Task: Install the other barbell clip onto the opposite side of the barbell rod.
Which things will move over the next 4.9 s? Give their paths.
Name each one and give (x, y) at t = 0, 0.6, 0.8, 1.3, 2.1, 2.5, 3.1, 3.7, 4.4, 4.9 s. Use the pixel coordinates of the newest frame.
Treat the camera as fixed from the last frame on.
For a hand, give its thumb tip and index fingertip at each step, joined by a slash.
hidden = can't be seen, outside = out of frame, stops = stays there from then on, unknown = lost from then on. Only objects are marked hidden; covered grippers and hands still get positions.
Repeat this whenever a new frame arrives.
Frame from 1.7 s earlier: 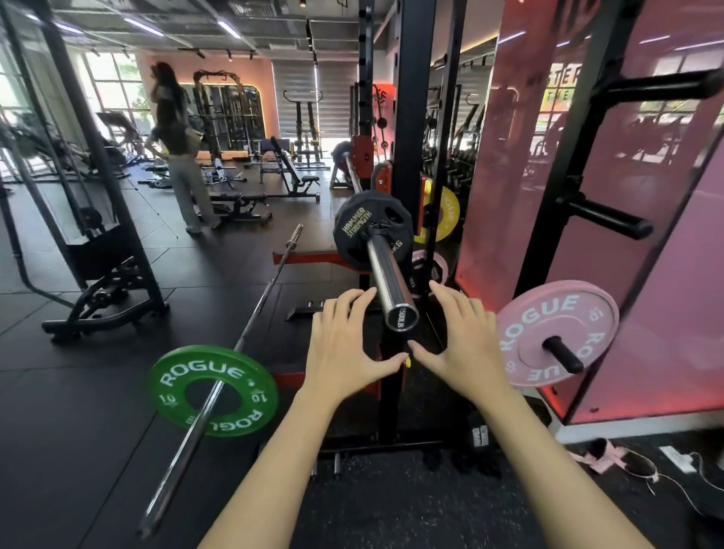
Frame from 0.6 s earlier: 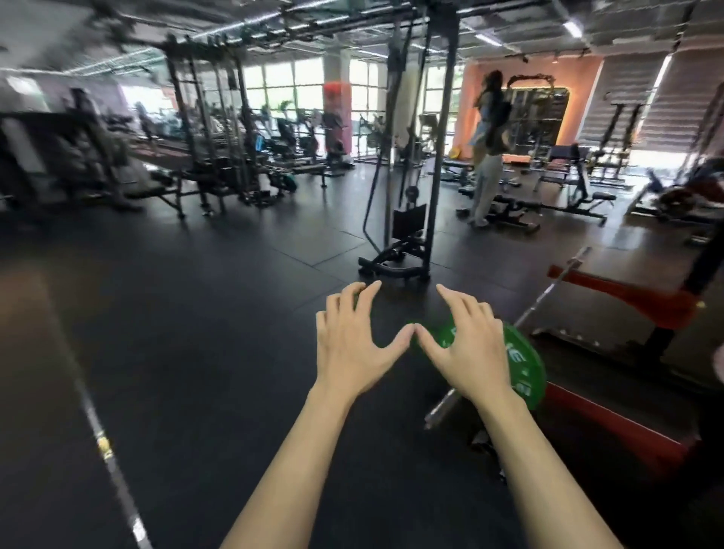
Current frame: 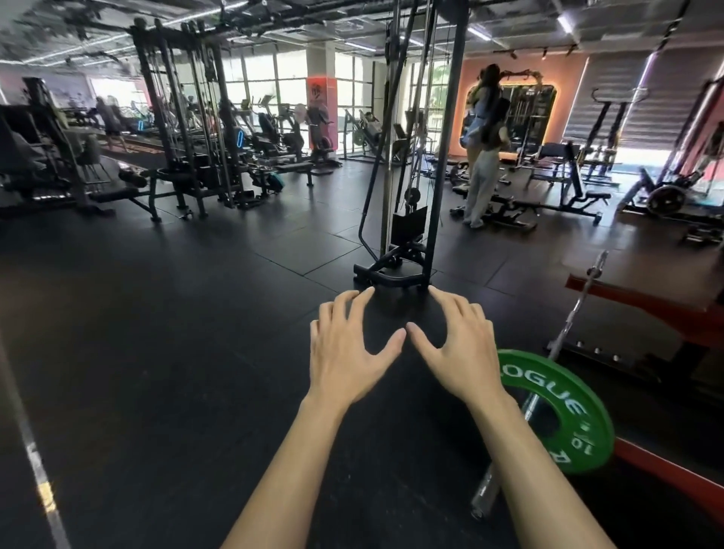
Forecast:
left hand: (401, 330)/(372, 289) (385, 220)/(375, 203) (388, 204)/(383, 190) (439, 190)/(437, 179) (484, 164)/(482, 157) (516, 163)/(513, 158) (562, 156)/(560, 151) (623, 160)/(627, 155) (681, 157)/(694, 155) outside
right hand: (411, 324)/(432, 287) (394, 221)/(410, 204) (401, 208)/(417, 195) (445, 191)/(461, 182) (487, 168)/(498, 162) (518, 165)/(528, 161) (564, 160)/(575, 155) (625, 161)/(639, 158) (681, 161)/(697, 158) outside

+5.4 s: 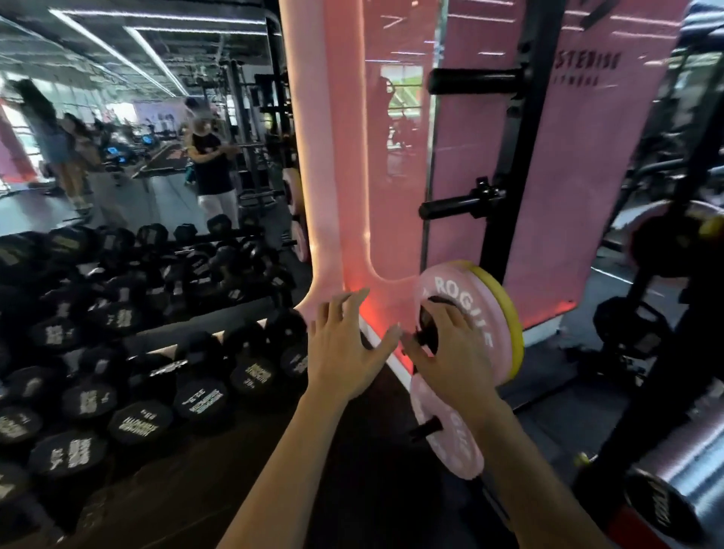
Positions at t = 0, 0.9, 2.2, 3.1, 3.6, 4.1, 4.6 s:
black barbell clip: (484, 198) (484, 198) (480, 196) (350, 221) (331, 287) (345, 361) (460, 485)
left hand: (397, 324)/(366, 290) (434, 231)/(416, 213) (474, 217)/(471, 188) (347, 245)/(341, 210) (328, 317)/(320, 267) (342, 404)/(345, 326) (439, 538)/(464, 415)
right hand: (404, 333)/(424, 309) (469, 233)/(489, 220) (474, 216)/(496, 191) (352, 250)/(368, 214) (330, 320)/(356, 276) (343, 406)/(392, 355) (445, 544)/(538, 498)

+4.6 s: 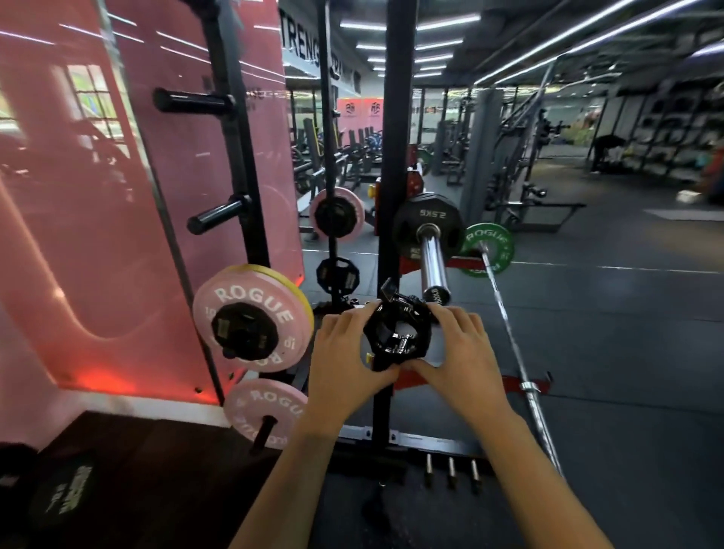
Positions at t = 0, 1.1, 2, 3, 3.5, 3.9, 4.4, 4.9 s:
black barbell clip: (398, 328) (433, 254) (432, 233) stops
left hand: (400, 366)/(379, 301) (429, 266)/(415, 243) (427, 240)/(418, 228) (433, 239)/(434, 209) (425, 245)/(426, 218) (423, 246)/(424, 219) (428, 254)/(422, 221) (435, 276)/(415, 234)
right hand: (404, 364)/(425, 304) (441, 280)/(450, 243) (440, 255)/(449, 234) (437, 244)/(448, 206) (435, 240)/(445, 219) (434, 236)/(444, 219) (436, 251)/(443, 219) (441, 277)/(460, 236)

